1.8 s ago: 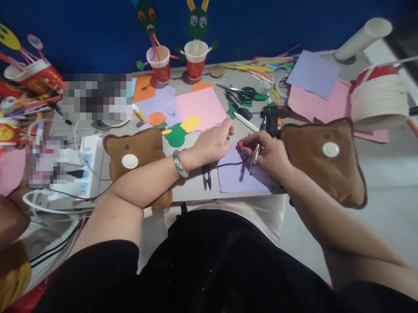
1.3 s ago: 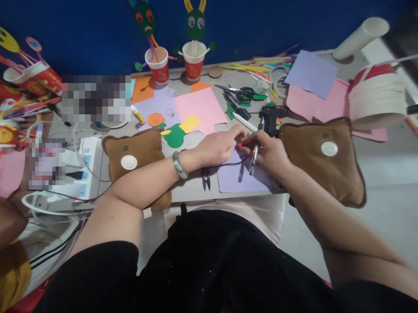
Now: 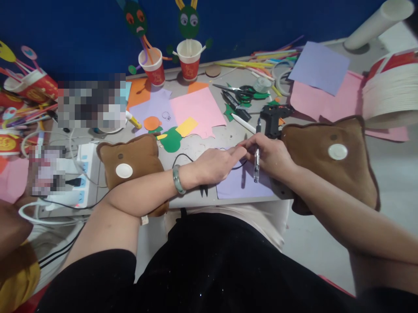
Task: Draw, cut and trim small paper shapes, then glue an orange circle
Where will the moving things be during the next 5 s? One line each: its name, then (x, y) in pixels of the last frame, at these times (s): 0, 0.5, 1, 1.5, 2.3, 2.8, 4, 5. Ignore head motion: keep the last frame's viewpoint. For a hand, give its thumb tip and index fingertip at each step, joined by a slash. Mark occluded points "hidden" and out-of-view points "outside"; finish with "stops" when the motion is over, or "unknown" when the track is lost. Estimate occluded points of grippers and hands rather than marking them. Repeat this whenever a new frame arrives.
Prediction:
clear and black pen: (257, 160) (286, 119) (274, 106) (269, 112) (248, 114) (246, 114) (257, 112) (278, 124)
left hand: (224, 162)/(238, 157) (227, 169)/(230, 172) (228, 170)/(231, 173) (233, 171)/(227, 175) (228, 170)/(228, 173) (228, 169)/(228, 172) (226, 168)/(229, 170) (227, 166)/(235, 165)
right hand: (235, 151)/(246, 150) (251, 110)/(247, 112) (241, 120)/(249, 118) (244, 129)/(244, 127) (232, 131)/(237, 136) (229, 134)/(235, 135) (234, 130)/(241, 134) (242, 135)/(251, 143)

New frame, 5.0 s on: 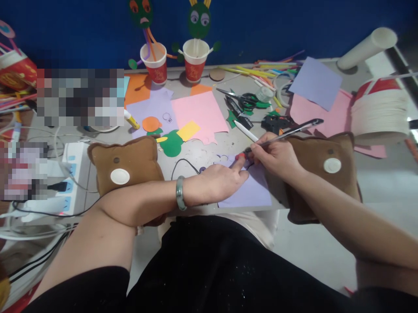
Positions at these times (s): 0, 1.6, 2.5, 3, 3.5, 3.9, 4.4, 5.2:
clear and black pen: (282, 136) (254, 192) (233, 189) (246, 192) (266, 199) (252, 157) (283, 128) (257, 167)
small red cap: (241, 156) (243, 156) (244, 158) (244, 157) (243, 157) (243, 155) (272, 126) (243, 158)
left hand: (229, 174)/(235, 173) (222, 171)/(236, 160) (223, 169)/(235, 161) (221, 169)/(235, 160) (222, 168)/(235, 161) (220, 144)/(229, 133) (221, 143)/(225, 131) (222, 143)/(225, 134)
right hand: (245, 143)/(253, 152) (238, 173)/(235, 176) (233, 168)/(227, 167) (242, 174)/(237, 179) (249, 172)/(240, 170) (237, 157)/(235, 147) (263, 121)/(270, 116) (240, 159)/(241, 152)

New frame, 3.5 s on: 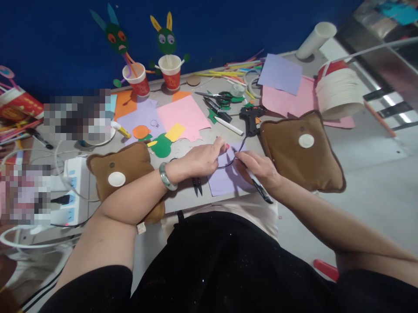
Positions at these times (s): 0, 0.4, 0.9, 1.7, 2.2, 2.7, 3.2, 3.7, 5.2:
clear and black pen: (255, 181) (236, 146) (256, 115) (240, 153) (235, 148) (236, 149) (237, 149) (239, 150) (279, 168)
small red cap: (226, 146) (227, 146) (247, 116) (226, 148) stops
left hand: (209, 159)/(220, 151) (204, 138)/(209, 127) (205, 138)/(205, 126) (206, 137)/(207, 128) (208, 137)/(208, 129) (208, 137)/(209, 129) (209, 140)/(211, 133) (207, 148)/(214, 144) (209, 149)/(223, 147)
right hand: (235, 159)/(228, 159) (222, 148)/(220, 140) (238, 112)/(243, 107) (224, 149)/(224, 142) (221, 149)/(219, 143) unknown

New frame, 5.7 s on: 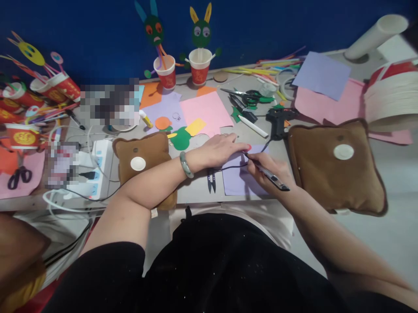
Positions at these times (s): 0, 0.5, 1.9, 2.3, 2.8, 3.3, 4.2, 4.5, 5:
clear and black pen: (267, 173) (268, 174) (283, 167) (296, 163) (259, 102) (240, 113) (254, 110) (271, 112) (285, 120)
left hand: (232, 148)/(245, 148) (232, 148)/(245, 148) (231, 147)/(245, 146) (233, 148)/(245, 147) (226, 153)/(244, 145) (222, 154)/(243, 146) (225, 154)/(244, 145) (227, 153)/(245, 145) (229, 154)/(245, 144)
right hand: (247, 160)/(243, 157) (247, 160)/(245, 161) (255, 154)/(253, 153) (262, 153)/(260, 154) (247, 119)/(246, 129) (236, 136)/(238, 137) (236, 133)/(243, 133) (246, 133)/(250, 134) (250, 133)/(257, 139)

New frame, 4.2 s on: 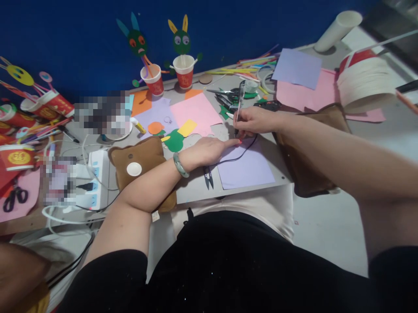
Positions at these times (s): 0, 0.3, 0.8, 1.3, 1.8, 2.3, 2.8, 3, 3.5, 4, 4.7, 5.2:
clear and black pen: (239, 106) (254, 106) (268, 112) (276, 120) (258, 150) (265, 117) (255, 102) (239, 110) (248, 108) (329, 58) (263, 109) (277, 122)
small red cap: (239, 141) (238, 141) (241, 141) (240, 142) (241, 138) (257, 111) (260, 96) stops
left hand: (218, 150)/(235, 140) (220, 149)/(235, 139) (221, 150)/(235, 139) (223, 150)/(236, 139) (221, 150)/(234, 139) (216, 139)/(220, 132) (219, 128)/(220, 122) (234, 124)/(224, 131) (239, 126)/(240, 134) (242, 130)/(239, 130) (236, 137)/(238, 122) (232, 141)/(237, 118)
right hand: (226, 129)/(232, 129) (235, 129)/(239, 129) (238, 128)/(246, 132) (247, 132)/(250, 139) (236, 144)/(235, 135) (252, 111)/(253, 101) (248, 97)/(247, 86) (235, 110)/(231, 98) (241, 107)/(238, 101) (297, 57)/(276, 78) (241, 105)/(246, 115) (257, 116)/(257, 126)

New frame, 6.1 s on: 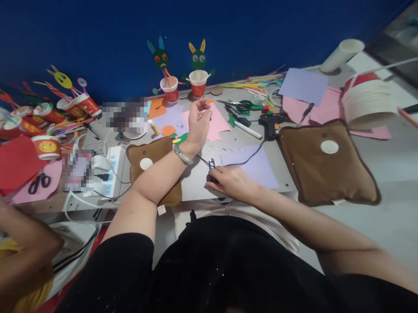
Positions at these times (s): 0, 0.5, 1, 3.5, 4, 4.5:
notched lavender paper sheet: (250, 167) (254, 166) (249, 166) hidden (220, 85) (230, 100)
black-handled scissors: (239, 104) (239, 104) (239, 104) (239, 104) (260, 85) (293, 55)
left hand: (205, 110)/(204, 100) (226, 153)/(224, 146) (225, 156)/(224, 152) unknown
right hand: (205, 181)/(210, 177) (214, 183)/(215, 180) (251, 167)/(253, 162) (248, 99)/(256, 105) unknown

